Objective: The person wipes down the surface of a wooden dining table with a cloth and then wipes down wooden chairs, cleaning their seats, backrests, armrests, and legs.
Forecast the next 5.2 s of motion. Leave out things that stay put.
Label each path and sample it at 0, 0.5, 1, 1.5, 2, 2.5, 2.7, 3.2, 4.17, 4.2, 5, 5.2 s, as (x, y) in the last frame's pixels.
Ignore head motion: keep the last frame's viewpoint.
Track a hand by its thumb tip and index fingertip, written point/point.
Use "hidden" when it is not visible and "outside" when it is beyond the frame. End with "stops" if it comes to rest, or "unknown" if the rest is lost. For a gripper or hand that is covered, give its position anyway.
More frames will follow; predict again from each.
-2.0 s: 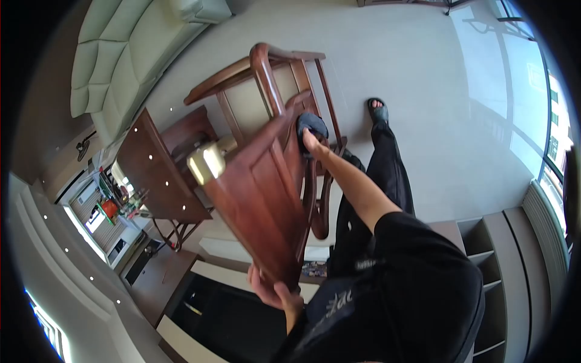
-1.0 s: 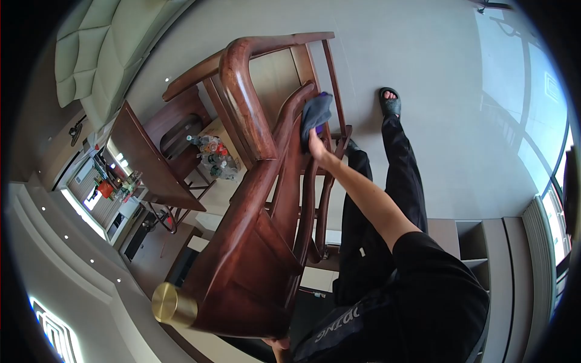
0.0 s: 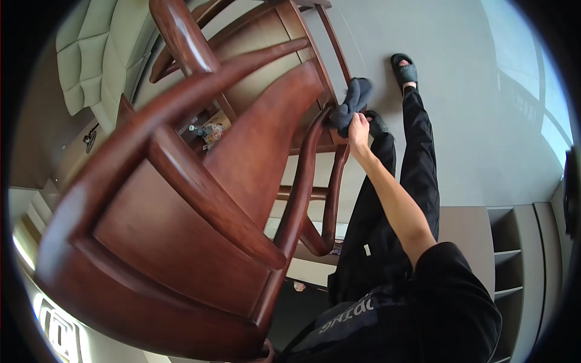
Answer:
gray and purple cloth: (352, 103) (335, 110) (320, 179) (344, 104) (346, 172) (346, 251) (314, 247) (291, 193) (231, 140) (235, 137) (252, 144) (249, 123)
high-backed wooden armchair: (241, 150) (237, 148) (239, 145) (238, 148) (274, 117) (276, 92) stops
left hand: (261, 342)/(227, 342) (227, 332)/(208, 361) (240, 327)/outside (234, 329)/outside (226, 343)/(202, 322) (311, 243)/(309, 235) (313, 258)/(314, 253) (327, 243)/(329, 240) (241, 184)/(244, 178) (237, 183)/(240, 177) (232, 173)/(234, 172) (232, 173)/(234, 172)
right hand: (351, 114)/(345, 117) (338, 109)/(335, 105) (338, 149)/(320, 146) (347, 132)/(347, 118) (345, 176)/(345, 174) (338, 247)/(344, 243) (312, 253)/(316, 238) (283, 198)/(278, 179) (231, 138)/(225, 132) (235, 133)/(228, 128) (262, 143)/(255, 143) (258, 119)/(255, 118)

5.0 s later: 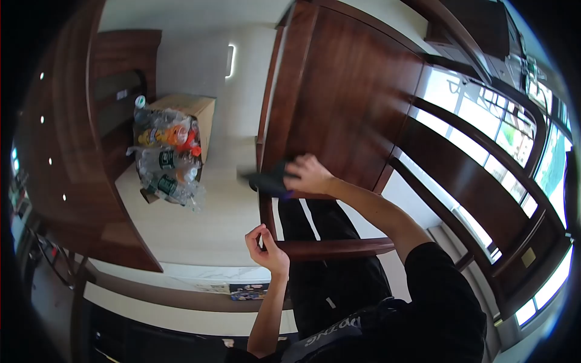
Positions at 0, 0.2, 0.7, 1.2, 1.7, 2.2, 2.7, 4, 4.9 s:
gray and purple cloth: (272, 180) (299, 149) (326, 121) (406, 48) (355, 138) (412, 86) (429, 130) (266, 166) (273, 46)
left hand: (264, 230)/(264, 228) (264, 230)/(265, 228) (263, 231)/(265, 229) (261, 230)/(264, 229) (261, 230)/(264, 228) (263, 229)/(265, 226) (258, 230)/(255, 229) (260, 240)/(252, 241) (263, 242)/(256, 239)
right hand: (293, 183)/(287, 180) (323, 150)/(322, 147) (340, 138)/(342, 129) (406, 58)/(413, 52) (366, 154)/(366, 143) (415, 104)/(409, 88) (438, 144)/(443, 127) (247, 192)/(249, 183) (264, 68)/(260, 56)

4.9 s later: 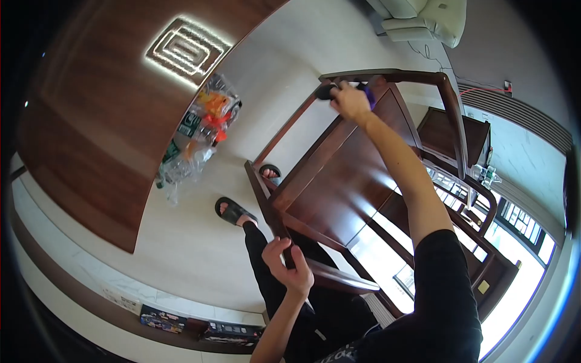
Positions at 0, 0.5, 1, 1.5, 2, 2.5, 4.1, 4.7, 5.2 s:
gray and purple cloth: (350, 93) (289, 163) (277, 151) (352, 65) (324, 128) hidden hidden hidden hidden
left hand: (297, 249)/(289, 244) (294, 247)/(289, 243) (293, 250)/(290, 246) (292, 246)/(289, 244) (298, 236)/(290, 234) unknown
right hand: (331, 103)/(333, 93) (263, 188)/(262, 180) (262, 155)/(264, 153) (353, 66)/(355, 64) (332, 106)/(332, 111) (332, 323)/(275, 312) unknown

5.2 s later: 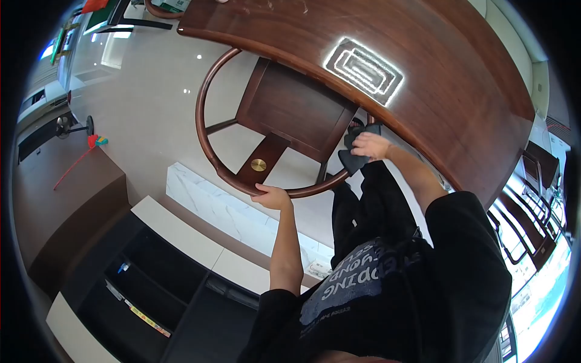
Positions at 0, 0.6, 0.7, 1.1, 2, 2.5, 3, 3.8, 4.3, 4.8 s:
gray and purple cloth: (358, 150) (306, 187) (283, 191) (240, 181) (214, 109) (230, 70) (210, 101) (230, 126) (218, 136) (281, 146)
left hand: (256, 183)/(255, 193) (257, 204)/(258, 196) (268, 216)/(271, 207) (261, 270)/(265, 270) (192, 122)/(194, 112) (211, 74)/(219, 56) (195, 108)/(202, 94) (191, 131)/(197, 126) (221, 89)/(212, 74) (219, 83)/(211, 75)
right hand: (367, 162)/(352, 154) (298, 204)/(295, 187) (276, 203)/(274, 186) (226, 185)/(234, 170) (200, 98)/(215, 101) (225, 54)/(234, 64) (199, 98)/(210, 101) (232, 129)/(229, 128) (222, 136)/(227, 139) (264, 149)/(293, 150)

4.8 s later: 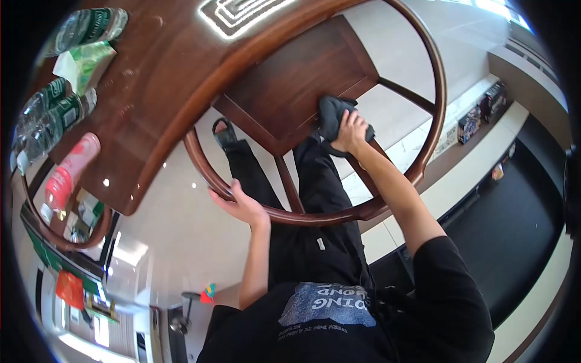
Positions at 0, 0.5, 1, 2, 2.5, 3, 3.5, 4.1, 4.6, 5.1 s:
gray and purple cloth: (338, 122) (336, 127) (347, 118) (380, 94) (376, 75) (348, 96) (286, 104) hidden hidden (308, 106)
left hand: (232, 181)/(210, 187) (231, 175)/(209, 186) (231, 174)/(210, 188) (231, 176)/(207, 189) (231, 172)/(205, 191) (234, 179)/(206, 194) (317, 80)/(300, 64) (259, 71)/(251, 65) (307, 41)/(299, 34) (315, 110)/(293, 103)
right hand: (331, 144)/(349, 111) (329, 153)/(336, 118) (356, 127)/(357, 133) (405, 105)/(405, 100) (383, 95)/(384, 86) (351, 81)/(346, 69) (306, 98)/(298, 78) (261, 74)/(255, 63) (311, 46)/(306, 35) (313, 109)/(305, 92)

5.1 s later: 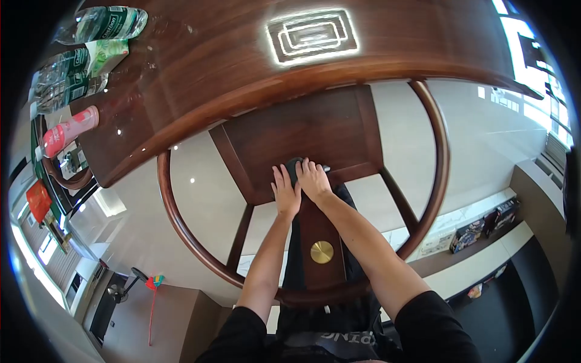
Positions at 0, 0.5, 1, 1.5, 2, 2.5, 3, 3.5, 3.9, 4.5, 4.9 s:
gray and purple cloth: (296, 171) (371, 156) (377, 156) (387, 169) (445, 164) (449, 174) (465, 179) (424, 102) (389, 92) (386, 95) (389, 97)
round-backed wooden armchair: (304, 159) (304, 159) (304, 159) (304, 159) (326, 146) (319, 177) (323, 176) (332, 163) stops
left hand: (300, 177)/(282, 162) (364, 158)/(360, 158) (377, 158)/(371, 165) (406, 158)/(396, 168) (429, 204)/(419, 200) (421, 237)/(412, 228) (417, 254)/(407, 242) (426, 158)/(415, 153) (392, 105)/(390, 94) (376, 101)/(381, 91) (379, 101)/(384, 92)
right hand: (300, 176)/(299, 156) (438, 172)/(448, 154) (392, 160)/(376, 166) (381, 171)/(366, 175) (443, 175)/(437, 170) (454, 208)/(446, 198) (479, 166)/(467, 162) (431, 114)/(413, 103) (393, 87)/(380, 97) (391, 91)/(379, 92) (399, 105)/(390, 92)

